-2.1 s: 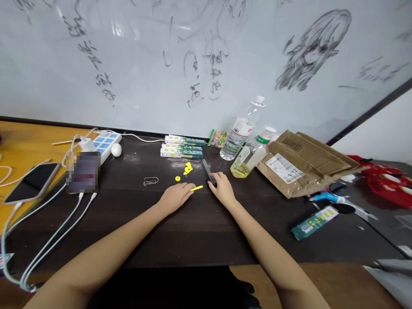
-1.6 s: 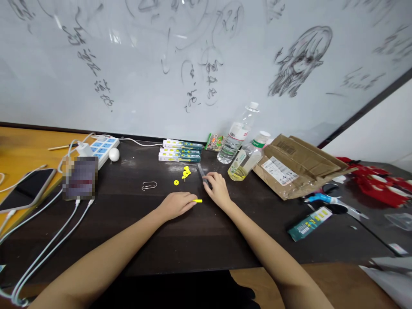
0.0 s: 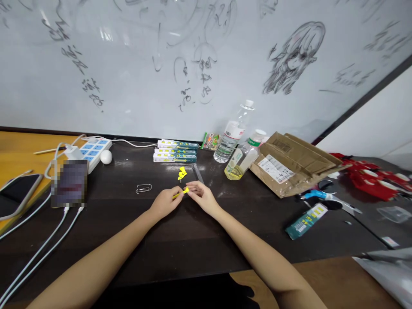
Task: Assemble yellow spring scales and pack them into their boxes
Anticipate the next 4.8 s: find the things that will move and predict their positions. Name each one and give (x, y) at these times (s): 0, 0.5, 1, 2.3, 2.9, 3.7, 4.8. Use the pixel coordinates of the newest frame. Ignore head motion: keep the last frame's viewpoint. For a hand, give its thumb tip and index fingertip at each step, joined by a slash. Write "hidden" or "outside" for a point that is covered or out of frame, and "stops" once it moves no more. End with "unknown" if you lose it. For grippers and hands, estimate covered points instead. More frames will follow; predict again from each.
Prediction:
yellow spring scale rod: (180, 194) (181, 193) (184, 199) (176, 191) (181, 195) (185, 205) (182, 196)
round yellow end cap: (187, 190) (190, 189) (193, 197) hidden hidden hidden hidden
metal wire hook: (143, 189) (143, 189) (143, 189) (143, 189) (143, 189) (143, 190) (171, 177)
left hand: (183, 194)/(182, 199) (183, 195)/(183, 198) (183, 200)/(186, 194) (181, 192)/(184, 191) (183, 197)/(184, 196) (187, 207)/(191, 205) (184, 198)/(186, 197)
right hand: (188, 193)/(187, 187) (191, 190)/(189, 186) (185, 195)/(188, 199) (191, 192)/(189, 192) (189, 192)/(185, 190) (155, 189)/(152, 187) (172, 180)/(174, 179)

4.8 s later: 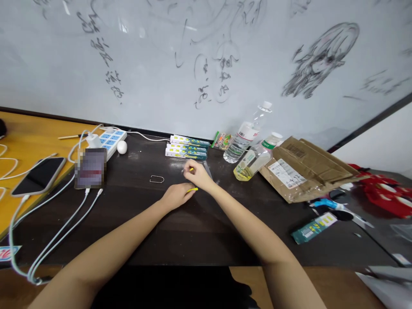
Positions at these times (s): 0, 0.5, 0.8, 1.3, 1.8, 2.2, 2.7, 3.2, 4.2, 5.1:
metal wire hook: (185, 171) (199, 190) (200, 184) (199, 190) (199, 195) stops
left hand: (194, 192)/(196, 192) (197, 188)/(194, 193) (195, 186)/(190, 192) (196, 187)/(193, 194) (195, 190)/(195, 192) (194, 192)/(192, 196) (196, 192)/(191, 197) (194, 195)/(190, 198) stops
right hand: (185, 174)/(187, 173) (201, 189)/(202, 190) (200, 193)/(200, 186) (199, 191)/(201, 194) (200, 188)/(203, 190) (200, 190)/(204, 191) (199, 195)/(201, 197) stops

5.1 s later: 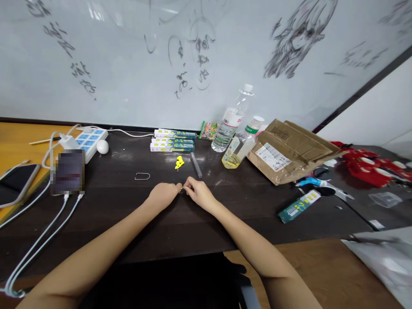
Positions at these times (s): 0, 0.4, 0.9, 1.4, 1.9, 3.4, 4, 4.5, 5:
yellow spring scale rod: (180, 188) (180, 186) (180, 185) (182, 184) (181, 184) (173, 176) (178, 186) (180, 197) (175, 195)
round yellow end cap: hidden hidden hidden hidden hidden (174, 188) (175, 197) (175, 205) (168, 205)
metal wire hook: (183, 191) (183, 189) hidden hidden hidden (177, 192) (175, 204) (173, 206) (171, 208)
left hand: (175, 191)/(175, 191) (180, 189)/(177, 189) (184, 186)/(182, 191) (183, 186)/(184, 190) (183, 183)/(183, 186) (173, 168)/(172, 164) (183, 179)/(179, 173) (189, 186)/(186, 183) (186, 184)/(183, 187)
right hand: (185, 188)/(186, 190) (186, 186)/(186, 189) (187, 185)/(185, 187) (184, 187)/(182, 179) (186, 184)/(185, 182) (179, 189)/(182, 197) (185, 182)/(182, 181) (188, 181)/(183, 177) (189, 179)/(186, 179)

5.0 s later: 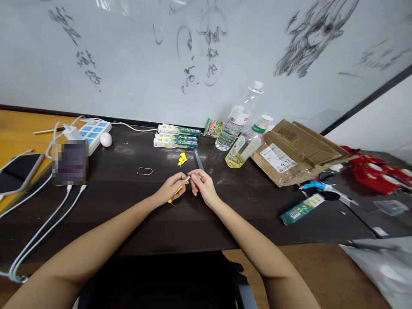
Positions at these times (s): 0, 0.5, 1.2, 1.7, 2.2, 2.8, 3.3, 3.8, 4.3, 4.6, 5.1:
yellow spring scale rod: (177, 191) (176, 192) (174, 191) (174, 191) (183, 190) (188, 192) (187, 194) (180, 195) (180, 198) stops
round yellow end cap: (170, 201) (169, 201) (169, 202) (169, 202) (184, 201) (192, 199) (190, 202) (180, 208) (179, 210) (176, 211) (179, 211)
metal wire hook: (173, 204) (172, 207) (175, 206) (176, 207) (189, 201) hidden hidden (186, 207) (184, 210) stops
flat yellow scale top piece: (182, 160) (182, 160) (182, 160) (180, 160) (188, 179) (189, 180) (188, 182) (186, 177) (193, 175) stops
left hand: (188, 181)/(186, 183) (189, 179)/(187, 179) (183, 175)/(180, 174) (182, 175)/(179, 174) (184, 174)/(180, 174) (183, 174)/(179, 175) (182, 176)/(176, 174) (182, 178)/(178, 176) (184, 181)/(181, 178) (187, 180)/(183, 177) (188, 181)/(187, 182)
right hand: (192, 176)/(189, 176) (190, 178)/(192, 179) (190, 179)/(189, 179) (184, 162)/(181, 163) (183, 181)/(187, 180) (180, 184)/(187, 182) (182, 185)/(186, 181) (186, 177)/(187, 177) (184, 179)/(186, 179) (186, 179)/(188, 180) (186, 179)/(189, 179)

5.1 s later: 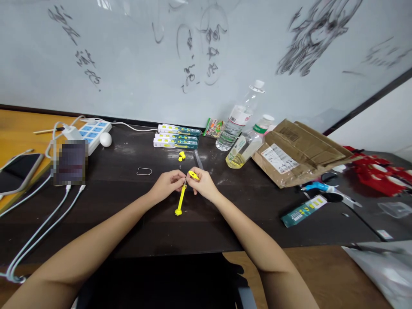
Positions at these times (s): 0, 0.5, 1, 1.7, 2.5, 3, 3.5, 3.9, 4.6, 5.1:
yellow spring scale rod: (182, 199) (182, 202) (177, 199) (186, 198) (183, 200) (175, 200) (174, 199) (171, 198) (176, 198) (176, 195)
round yellow end cap: (178, 212) (181, 214) (173, 212) (186, 211) (181, 213) (171, 212) (168, 212) (165, 210) (172, 212) (171, 208)
metal wire hook: (184, 214) (186, 215) (180, 217) (191, 209) (189, 214) (177, 213) (175, 213) (171, 212) (179, 213) (177, 211)
flat yellow scale top piece: (194, 175) (192, 178) (190, 178) (195, 176) (193, 176) (191, 178) (187, 176) (189, 180) (187, 179) (185, 176)

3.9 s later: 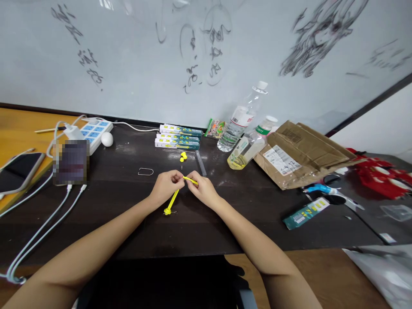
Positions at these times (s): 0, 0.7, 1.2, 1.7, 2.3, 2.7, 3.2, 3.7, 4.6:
yellow spring scale rod: (173, 199) (178, 199) (178, 195) (178, 196) (177, 199) (175, 200) (180, 197) stops
round yellow end cap: (167, 211) (174, 212) (173, 209) (174, 209) (172, 211) (168, 210) (175, 207) (178, 214) (178, 212)
metal wire hook: (173, 213) (181, 214) (179, 212) (180, 211) (178, 215) (174, 216) (181, 213) stops
flat yellow scale top piece: (191, 180) (189, 179) (187, 177) (189, 177) (197, 178) (197, 177) (199, 175) (198, 177) (193, 176)
left hand: (182, 182)/(184, 182) (184, 180)/(184, 181) (184, 177)/(184, 178) (184, 178)/(184, 178) (189, 178)/(188, 183) (189, 181)/(187, 186) (191, 181)/(187, 181) (190, 182)/(187, 182) (188, 183)/(184, 181)

